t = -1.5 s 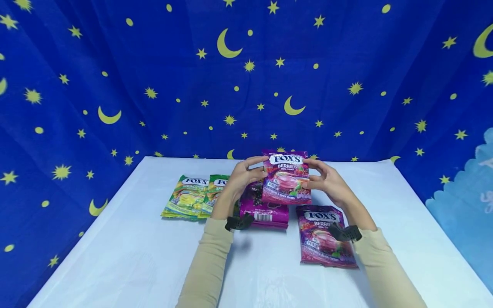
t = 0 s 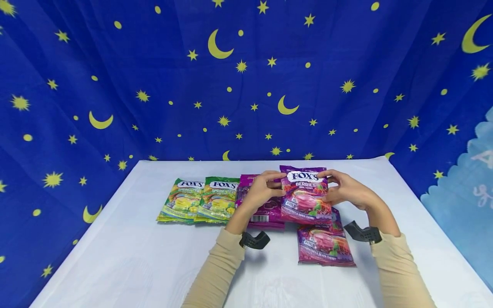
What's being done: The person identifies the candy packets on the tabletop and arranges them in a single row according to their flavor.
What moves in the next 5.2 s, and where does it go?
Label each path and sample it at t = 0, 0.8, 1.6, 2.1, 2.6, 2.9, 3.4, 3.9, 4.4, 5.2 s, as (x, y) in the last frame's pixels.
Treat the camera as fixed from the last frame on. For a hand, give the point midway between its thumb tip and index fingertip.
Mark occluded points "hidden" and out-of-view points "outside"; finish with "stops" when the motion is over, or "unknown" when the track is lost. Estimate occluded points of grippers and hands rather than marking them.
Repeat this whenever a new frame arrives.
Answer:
purple Fox's Berries candy packet: (306, 195) (312, 202) (312, 208) stops
left hand: (285, 184) (290, 190) (288, 195) (288, 195) (288, 193) (291, 201) (293, 230) (296, 238) (300, 240) (303, 243)
right hand: (317, 187) (322, 193) (317, 199) (319, 198) (319, 197) (320, 197) (323, 199) (340, 215) (341, 229) (342, 232)

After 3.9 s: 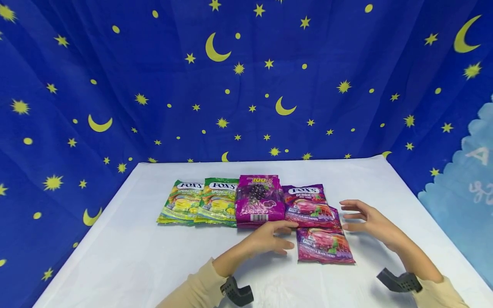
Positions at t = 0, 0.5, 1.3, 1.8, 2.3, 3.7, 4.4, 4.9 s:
purple Fox's Berries candy packet: (323, 239) (323, 239) (326, 241) (332, 253) (343, 267) (333, 231) (313, 213) (317, 213)
left hand: (295, 237) (300, 239) (302, 242) (308, 257) (318, 271) (311, 233) (294, 218) (300, 219)
right hand: (338, 214) (340, 228) (340, 230) (345, 245) (360, 260) (350, 227) (328, 210) (334, 209)

